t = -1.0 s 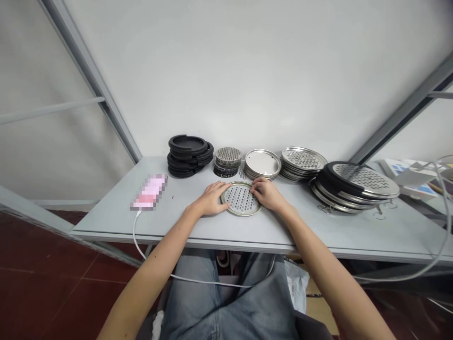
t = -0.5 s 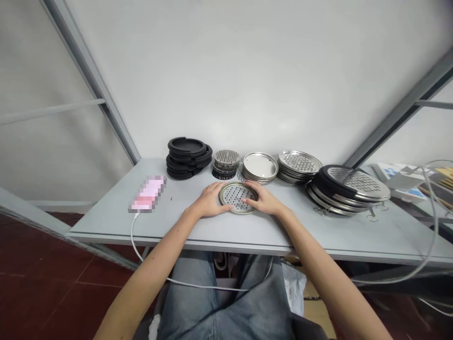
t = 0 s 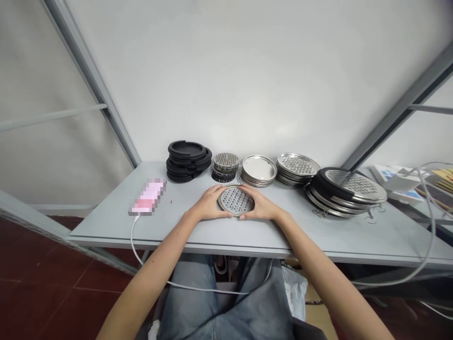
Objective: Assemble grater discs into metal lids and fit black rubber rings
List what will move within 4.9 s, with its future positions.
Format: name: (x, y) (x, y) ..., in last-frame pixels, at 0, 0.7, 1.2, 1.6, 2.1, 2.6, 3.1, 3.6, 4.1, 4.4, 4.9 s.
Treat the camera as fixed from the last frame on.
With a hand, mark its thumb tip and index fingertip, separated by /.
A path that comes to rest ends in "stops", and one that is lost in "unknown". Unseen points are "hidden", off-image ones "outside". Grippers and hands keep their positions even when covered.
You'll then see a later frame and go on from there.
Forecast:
perforated shiny metal lid: (298, 164) (298, 164) (298, 164) (295, 164) (296, 161) (267, 157) (241, 170) (235, 181) (236, 186) (237, 189) (235, 191)
left hand: (233, 218)/(229, 187) (231, 212)/(228, 188) (231, 214)/(227, 189) (229, 209)/(226, 189) (230, 208)/(227, 189) (229, 202)/(225, 185) (227, 198)/(214, 172) (229, 203)/(221, 174) (233, 207)/(221, 176) (233, 209)/(226, 183) (232, 208)/(225, 185)
right hand: (241, 220)/(237, 187) (249, 189)/(246, 186) (254, 186)/(250, 184) (287, 170)/(285, 164) (294, 167)/(291, 169) (275, 161)/(273, 160) (260, 170)/(259, 166) (252, 174)/(248, 173) (251, 179)/(250, 173) (248, 184)/(248, 175) (244, 188)/(245, 179)

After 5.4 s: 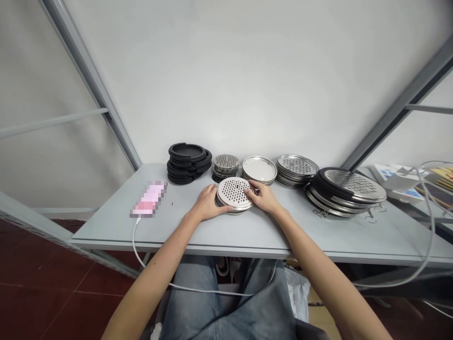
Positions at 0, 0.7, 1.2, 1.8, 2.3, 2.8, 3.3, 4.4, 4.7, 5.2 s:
left hand: (232, 209)/(223, 185) (229, 212)/(222, 191) (231, 211)/(224, 189) (231, 212)/(223, 191) (231, 212)/(223, 188) (231, 212)/(223, 188) (231, 211)/(223, 188) (231, 216)/(224, 189) (234, 215)/(230, 192) (223, 192)/(225, 187)
right hand: (245, 189)/(245, 183) (243, 192)/(244, 194) (247, 187)/(245, 191) (246, 189)/(244, 192) (247, 189)/(244, 190) (246, 190)/(244, 192) (246, 189)/(244, 188) (246, 191)/(241, 186) (246, 189)/(240, 188) (243, 193)/(242, 179)

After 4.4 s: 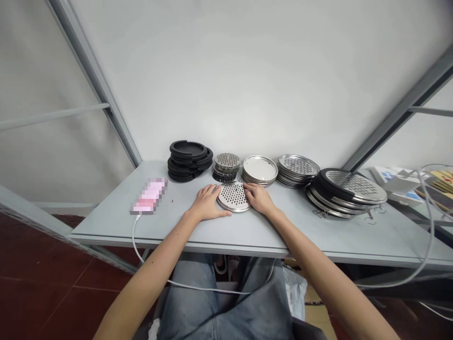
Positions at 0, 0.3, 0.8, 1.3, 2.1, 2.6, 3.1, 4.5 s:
perforated shiny metal lid: (234, 196) (234, 196) (234, 184) (234, 188) (235, 180) (234, 187) (231, 179) (234, 185)
left hand: (231, 214)/(225, 187) (234, 214)/(231, 190) (224, 190)/(225, 185) (225, 194)/(227, 187) (221, 189)/(220, 179) (225, 194)/(231, 186) (218, 187)/(220, 179) (222, 190)/(226, 183)
right hand: (246, 190)/(241, 185) (246, 188)/(241, 186) (244, 192)/(243, 177) (245, 191)/(244, 183) (248, 186)/(248, 180) (242, 191)/(237, 185) (247, 185)/(246, 177) (242, 192)/(242, 183)

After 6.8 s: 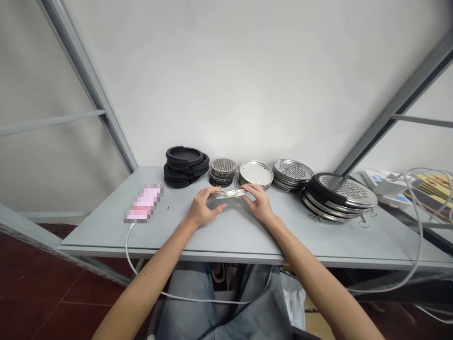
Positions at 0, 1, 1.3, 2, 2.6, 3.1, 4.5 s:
perforated shiny metal lid: (228, 193) (226, 192) (228, 188) (229, 189) (226, 184) (230, 194) (230, 207)
left hand: (225, 204)/(220, 190) (221, 200)/(224, 191) (216, 194)/(220, 188) (221, 197)/(222, 191) (213, 189)/(215, 190) (223, 204)/(228, 194) (216, 191)/(219, 196)
right hand: (242, 195)/(238, 187) (236, 198)/(236, 187) (239, 195)/(238, 188) (239, 194)/(243, 179) (240, 194)/(238, 192) (248, 183)/(240, 189) (241, 192)/(236, 194)

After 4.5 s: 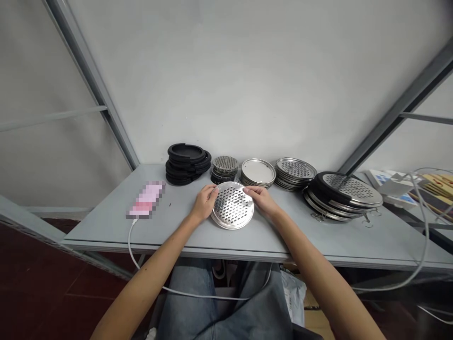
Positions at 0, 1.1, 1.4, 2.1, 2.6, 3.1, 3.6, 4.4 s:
round metal base with grater disc insert: hidden hidden (234, 196) (229, 190) (243, 205) hidden hidden hidden
perforated shiny metal lid: (232, 205) (232, 190) (232, 191) (229, 186) (243, 199) (246, 205) (258, 206) (258, 206)
left hand: (217, 188)/(221, 193) (224, 199)/(231, 191) (225, 200)/(230, 192) (220, 193)/(219, 181) (230, 208)/(232, 199) (235, 225)/(242, 207) (193, 165)/(195, 155) (180, 159)/(182, 152)
right hand: (243, 190)/(238, 192) (254, 186)/(249, 179) (245, 194)/(239, 187) (243, 193)/(240, 185) (257, 206)/(251, 197) (253, 200)/(249, 199) (269, 200)/(265, 203) (268, 201)/(263, 203)

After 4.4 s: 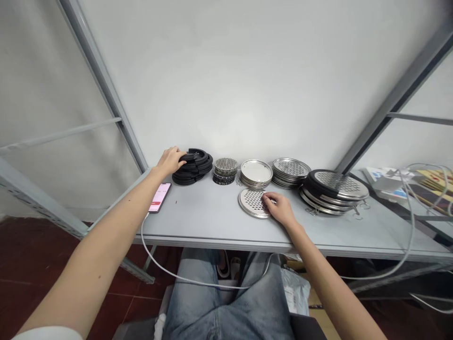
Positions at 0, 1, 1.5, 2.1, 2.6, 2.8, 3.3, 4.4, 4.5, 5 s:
black round holder with raised rim: (190, 157) (223, 189) (219, 200) (221, 203) stops
left hand: (185, 161)/(187, 156) (217, 202)/(221, 195) (216, 210)/(217, 201) (211, 202)/(211, 194) (211, 200)/(212, 196) (208, 200)/(211, 194) (205, 199)/(209, 194) (207, 198)/(209, 197) stops
right hand: (265, 197)/(261, 199) (265, 198)/(261, 200) (265, 197)/(265, 191) (259, 204)/(267, 187) (262, 201)/(263, 194) (252, 220)/(254, 199) (252, 215)/(253, 202) (271, 195)/(274, 191) (264, 197)/(274, 191) (269, 200)/(279, 191)

